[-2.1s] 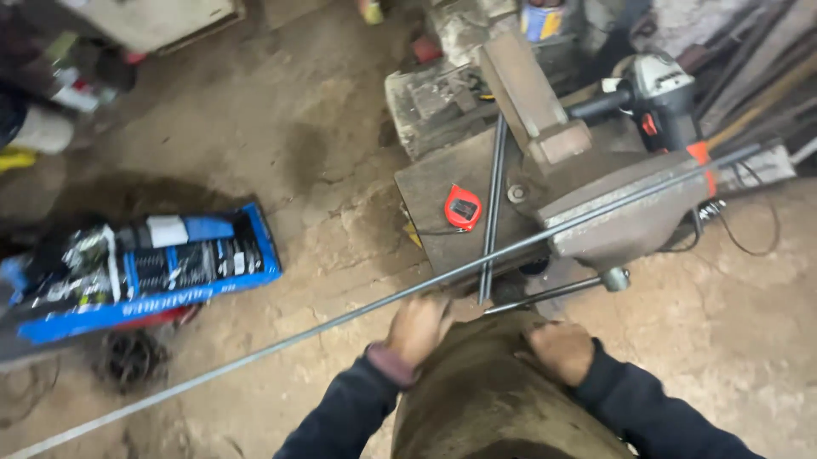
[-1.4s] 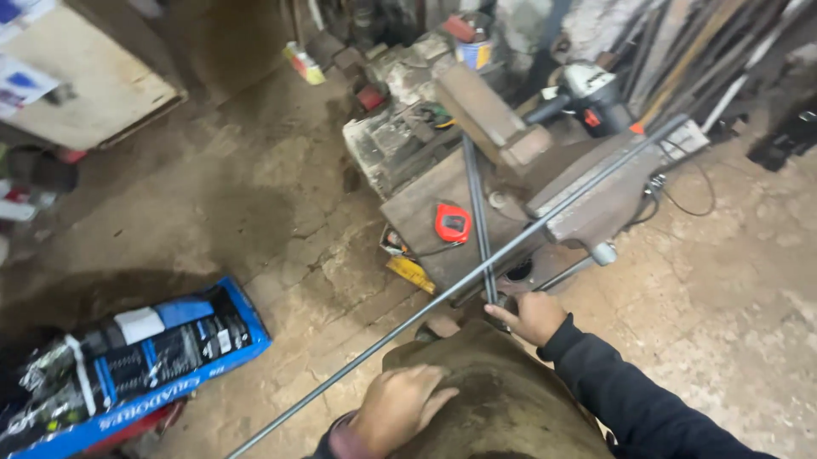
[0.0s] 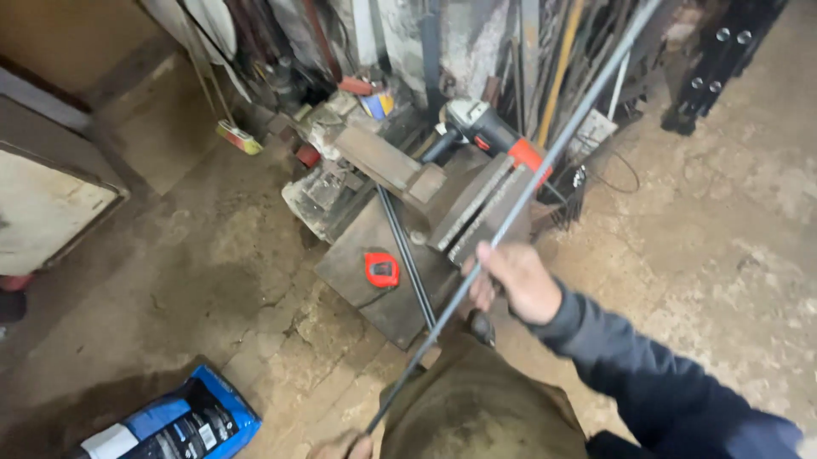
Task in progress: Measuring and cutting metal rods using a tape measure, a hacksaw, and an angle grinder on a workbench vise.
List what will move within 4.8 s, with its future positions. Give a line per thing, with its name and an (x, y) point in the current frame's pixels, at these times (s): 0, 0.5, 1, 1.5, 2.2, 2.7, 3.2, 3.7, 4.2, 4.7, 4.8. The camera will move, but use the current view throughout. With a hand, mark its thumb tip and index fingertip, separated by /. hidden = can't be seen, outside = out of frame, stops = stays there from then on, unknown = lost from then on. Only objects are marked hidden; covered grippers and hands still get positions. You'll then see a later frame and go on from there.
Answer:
long steel rod: (504, 229) (512, 177) (514, 170) (515, 174) (513, 176) (516, 177) (494, 189) (494, 198) stops
red tape measure: (380, 269) (380, 269) (380, 269) (380, 269) (380, 269) (380, 269) (380, 269) (387, 270) (395, 284) (527, 222) (492, 224)
steel vise handle: hidden (531, 260) (531, 260) (531, 260) (531, 260) (535, 254) (493, 301) (512, 282) stops
left hand: (364, 429)/(364, 435) (391, 335)/(384, 343) (403, 319)/(394, 326) (403, 321)/(397, 326) (409, 312)/(403, 322) (410, 310)/(403, 324) (409, 308)/(395, 322) (406, 277)/(368, 250) (411, 293)/(394, 239) (505, 254)/(489, 215) (453, 268)/(443, 234)
right hand: (489, 245)/(472, 271) (508, 187)/(533, 151) (508, 177)/(524, 150) (509, 176)/(521, 153) (508, 180)/(522, 152) (538, 263)/(541, 238) (478, 332)/(472, 322) (491, 373)/(486, 351) (492, 302)/(477, 297) (607, 119)/(594, 115) (653, 43)/(639, 50)

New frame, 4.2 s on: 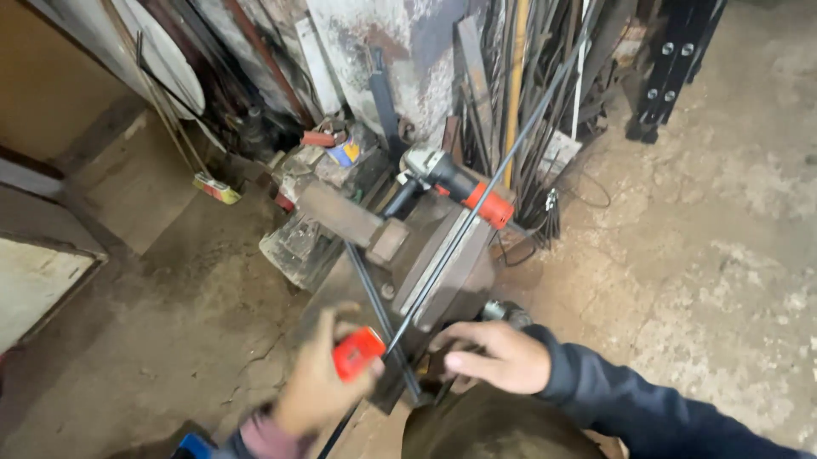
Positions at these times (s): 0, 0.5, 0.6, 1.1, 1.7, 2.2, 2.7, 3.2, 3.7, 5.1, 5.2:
red tape measure: (357, 353) (477, 281) (445, 286) (452, 230) (446, 258) (446, 264) (441, 260) (433, 278) (419, 307) stops
hacksaw with yellow handle: hidden hidden hidden hidden (435, 161) (489, 142) (587, 160) (667, 155) (594, 156) (538, 187) (538, 187)
left hand: (375, 359)/(355, 304) (469, 302)/(449, 266) (422, 319)/(408, 286) (459, 258)/(431, 228) (465, 263)/(447, 244) (461, 276)/(444, 243) (451, 268)/(442, 253) (445, 287)/(433, 268) (433, 321)/(422, 294) stops
right hand: (451, 364)/(439, 357) (547, 167)/(536, 162) (582, 90)/(572, 96) (586, 25)/(581, 34) (457, 178)/(443, 169) (496, 164)/(495, 157) (590, 169)/(587, 166) (712, 111)/(690, 155) (639, 153)/(620, 193) (586, 190)/(571, 224) (586, 191)/(571, 224)

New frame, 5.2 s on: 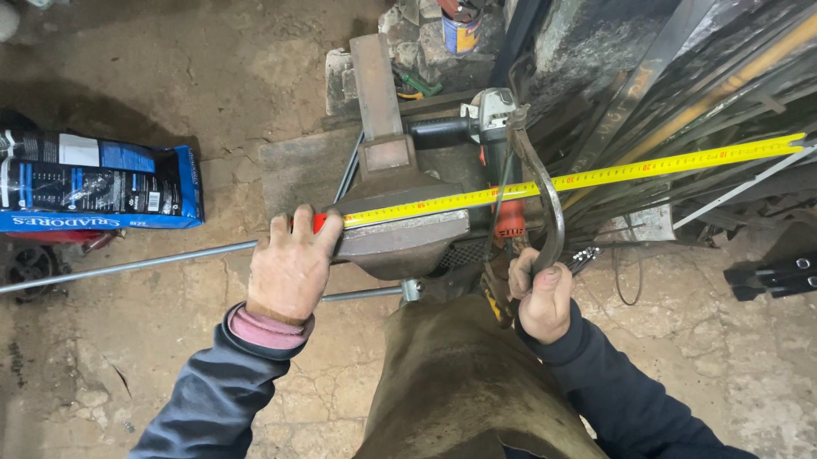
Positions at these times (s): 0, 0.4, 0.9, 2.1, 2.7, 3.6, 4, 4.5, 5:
red tape measure: (318, 224) (319, 224) (318, 223) (318, 221) (351, 186) (307, 151) (304, 195) stops
hacksaw with yellow handle: (530, 229) (529, 229) (526, 230) (525, 229) (522, 229) (508, 225) (526, 218) (538, 258) (550, 298)
left hand: (319, 244)/(331, 217) (320, 243)/(332, 216) (319, 243)/(330, 218) (320, 242)/(331, 216) (349, 195)/(361, 173) (315, 153)/(277, 113) (315, 168)/(284, 140) (523, 398)/(499, 353) (564, 405)/(544, 400)
right hand: (556, 277)/(524, 288) (555, 276)/(524, 288) (551, 274)/(522, 287) (547, 275)/(520, 288) (544, 275)/(516, 288) (542, 274)/(516, 290) (553, 272)/(529, 291) (554, 228)/(537, 268) (567, 152)/(545, 208)

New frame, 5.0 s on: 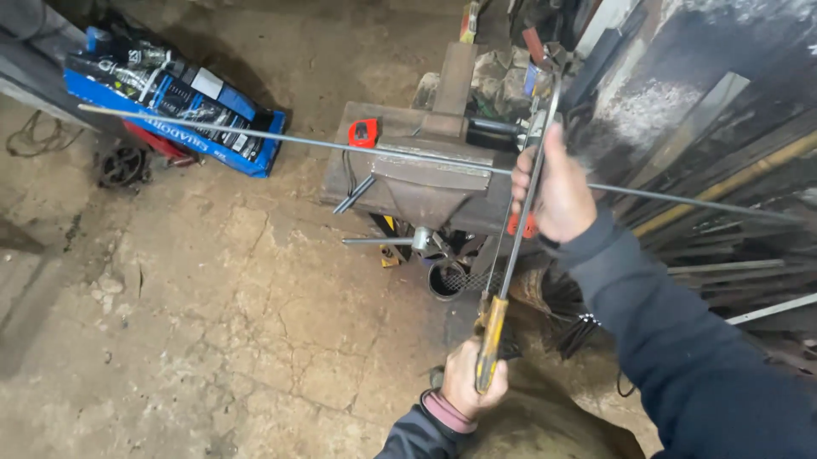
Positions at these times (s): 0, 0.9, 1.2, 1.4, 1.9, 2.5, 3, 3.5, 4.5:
hacksaw with yellow handle: (517, 236) (514, 221) (530, 214) (532, 220) (617, 283) (568, 166) (562, 141) stops
orange and black angle grinder: (527, 179) (527, 179) (527, 179) (527, 179) (527, 179) (527, 179) (537, 197) (512, 322) (496, 259)
left hand: (504, 364)/(489, 352) (509, 340)/(493, 355) (514, 341)/(501, 348) (517, 345)/(499, 352) (494, 374)/(483, 352) (538, 222)/(514, 211) (548, 220)/(518, 198) (512, 356)/(494, 308) (512, 295)/(492, 278)
right hand: (565, 124)/(537, 168) (513, 193)/(520, 195) (518, 192)/(523, 193) (559, 164)/(542, 176) (593, 299)/(586, 312) (550, 207)/(549, 199) (570, 222)/(578, 217) (518, 269)/(523, 228) (494, 298)/(515, 288)

